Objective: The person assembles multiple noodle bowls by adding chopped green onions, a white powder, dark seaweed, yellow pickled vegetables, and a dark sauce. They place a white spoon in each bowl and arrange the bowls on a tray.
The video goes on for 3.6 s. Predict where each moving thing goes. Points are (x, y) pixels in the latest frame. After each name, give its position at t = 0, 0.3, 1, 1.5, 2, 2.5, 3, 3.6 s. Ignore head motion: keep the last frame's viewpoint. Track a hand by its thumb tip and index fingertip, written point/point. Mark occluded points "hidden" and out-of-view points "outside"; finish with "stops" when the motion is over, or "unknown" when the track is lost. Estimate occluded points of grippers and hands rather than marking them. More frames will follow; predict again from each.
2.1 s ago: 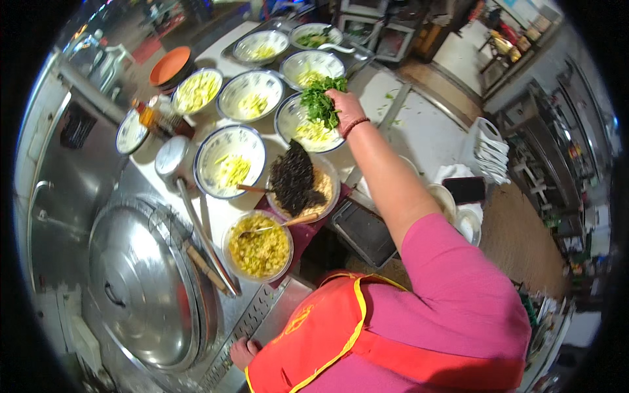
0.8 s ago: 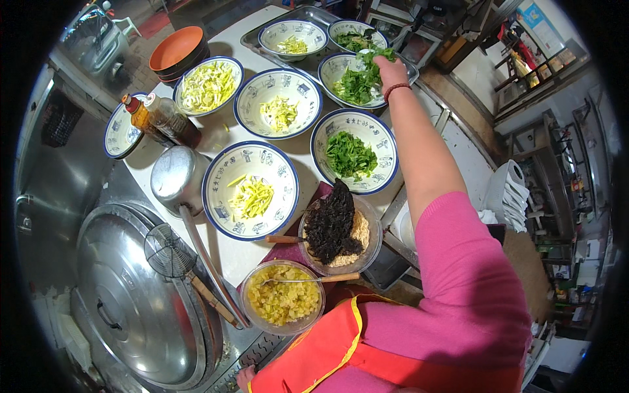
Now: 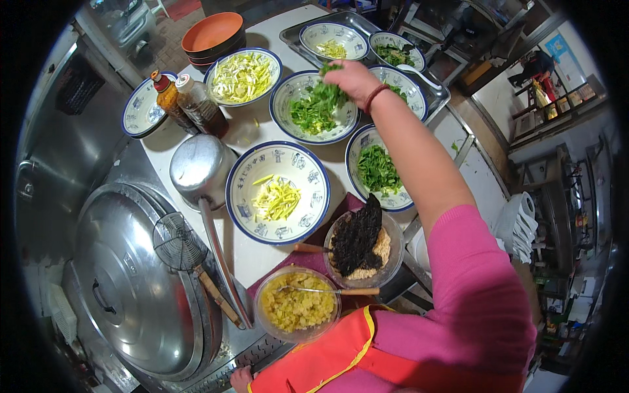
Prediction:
handful of chopped greens: (330, 88) (337, 29) (304, 87) (275, 194) hidden hidden hidden hidden
left hand: (257, 373)/(247, 366) (260, 374)/(250, 365) (258, 373)/(247, 369) (255, 368)/(247, 365) (249, 356)/(244, 355) (271, 358)/(255, 343) (314, 362)/(311, 346) (266, 374)/(252, 361)
right hand: (325, 78)/(321, 71) (335, 13)/(337, 13) (296, 71)/(289, 66) (289, 183)/(278, 179) (452, 229)/(446, 237) outside outside outside

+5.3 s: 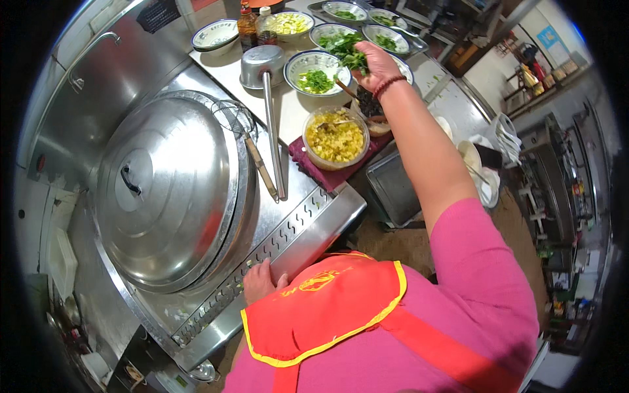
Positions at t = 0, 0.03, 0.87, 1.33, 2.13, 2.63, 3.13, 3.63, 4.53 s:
handful of chopped greens: (348, 52) (342, 50) (329, 43) (387, 24) hidden hidden hidden hidden hidden
long metal spoon: (475, 173) (475, 173) (475, 173) (475, 173) (475, 173) (475, 173) (472, 172) (479, 163) (453, 141)
left hand: (286, 278)/(267, 261) (284, 278)/(266, 262) (271, 279)/(267, 271) (267, 296)/(261, 288) (252, 297)/(247, 292) (249, 280)/(248, 275) (337, 212)/(338, 207) (424, 139)/(412, 128) (420, 131)/(415, 122)
right hand: (355, 47)/(354, 49) (347, 47)/(346, 48) (333, 35)/(334, 37) (388, 24)/(391, 23) (432, 17)/(431, 17) (478, 59)/(475, 57) (480, 189)/(481, 190) (487, 168)/(486, 165) (465, 137)/(460, 139)

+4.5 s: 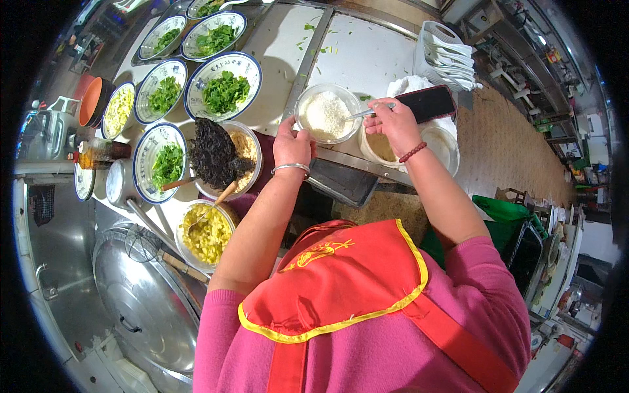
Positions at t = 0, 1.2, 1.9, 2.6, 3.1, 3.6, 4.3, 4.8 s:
clear plastic tub of white powder: (327, 114) (328, 114) (316, 96) (192, 71) (156, 68) (141, 80) (129, 139) (135, 208)
long metal spoon: (362, 114) (349, 119) (357, 83) (225, 10) (179, 39) (154, 43) (136, 80) (141, 131)
left hand: (306, 133)/(298, 119) (308, 130)/(300, 118) (290, 111)/(279, 99) (172, 83)/(171, 82) (141, 82)/(140, 81) (127, 96)/(127, 95) (115, 158)/(117, 152) (116, 214)/(122, 213)
right hand: (376, 103)/(371, 106) (362, 116)/(358, 113) (392, 70)/(383, 74) outside (193, 19)/(193, 25) (158, 30)/(158, 34) (136, 68)/(139, 72) (144, 103)/(149, 107)

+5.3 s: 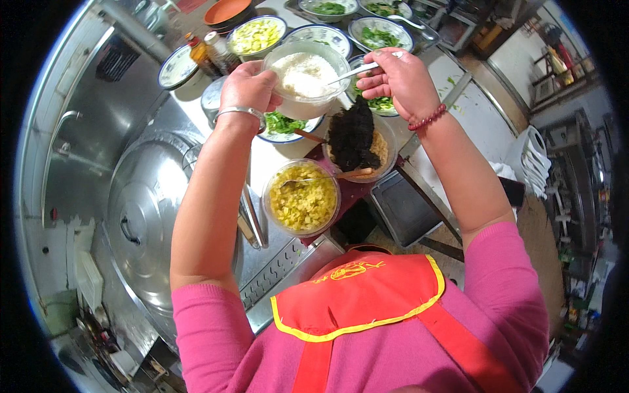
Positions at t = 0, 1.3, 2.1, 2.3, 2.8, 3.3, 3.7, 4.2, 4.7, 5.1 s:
clear plastic tub of white powder: (306, 79) (440, 157) stops
long metal spoon: (352, 73) (493, 217) (493, 214) (496, 158) (397, 46) (374, 17) (355, 13) (357, 28) (510, 186) (482, 212)
left hand: (271, 76)/(272, 70) (421, 159)/(414, 144) (354, 257)/(354, 248) (317, 269)/(315, 264) (297, 281)/(285, 269) (299, 285)/(290, 274) (301, 283)/(292, 273) (300, 283)/(290, 273) (294, 274)/(283, 264) (293, 269)/(281, 259)
right hand: (375, 53)/(366, 60) (500, 231)/(498, 224) (517, 222)/(513, 220) (522, 172)/(515, 167) (412, 46)/(411, 47) (396, 18)/(393, 21) (373, 11)/(370, 12) (370, 23)/(366, 23) (534, 195)/(528, 192) (489, 224)/(486, 219)

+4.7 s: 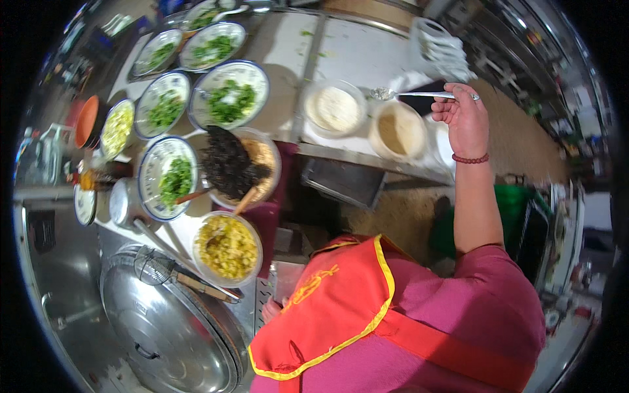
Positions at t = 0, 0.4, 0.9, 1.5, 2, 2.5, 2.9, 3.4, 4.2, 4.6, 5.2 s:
long metal spoon: (421, 94) (412, 136) (423, 136) (274, 92) (219, 89) (249, 88) (422, 130) (414, 137) (374, 81) (468, 151) (469, 157)
left hand: (286, 300)/(272, 298) (280, 298)/(265, 296) (287, 298)/(271, 296) (291, 299)/(275, 297) (296, 299)/(278, 297) (294, 300)/(276, 297) (283, 299)/(268, 296) (284, 300)/(268, 297) (286, 298)/(270, 296) (272, 296)/(259, 294) (276, 297)/(262, 296)
right hand: (454, 87)/(445, 87) (427, 143)/(421, 140) (450, 135)/(443, 133) (296, 78)/(293, 80) (242, 70)/(238, 73) (278, 70)/(270, 72) (442, 129)/(435, 126) (444, 134)/(438, 133) (406, 85)/(397, 80) (481, 159)/(478, 153) (489, 162)/(483, 159)

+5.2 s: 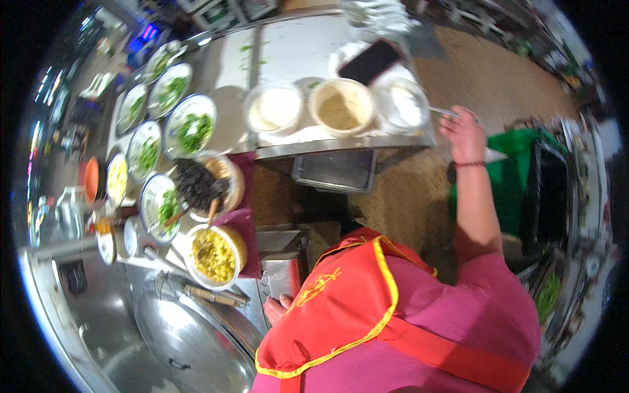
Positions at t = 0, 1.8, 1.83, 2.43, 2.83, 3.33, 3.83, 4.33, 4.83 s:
long metal spoon: (435, 109) (144, 100) (143, 102) (164, 117) (222, 102) (162, 137) (309, 64) (370, 103) (355, 111)
left hand: (283, 297)/(271, 297) (301, 303)/(291, 299) (301, 302)/(291, 299) (302, 303)/(289, 299) (300, 300)/(287, 298) (300, 296)/(284, 297) (293, 297)/(280, 297) stops
right hand: (459, 107)/(454, 107) (154, 85)/(157, 86) (154, 85)/(156, 87) (176, 92)/(178, 95) (229, 82)/(228, 85) (172, 120)/(171, 123) (318, 43)/(317, 47) (393, 86)/(395, 83) (220, 177)/(214, 169)

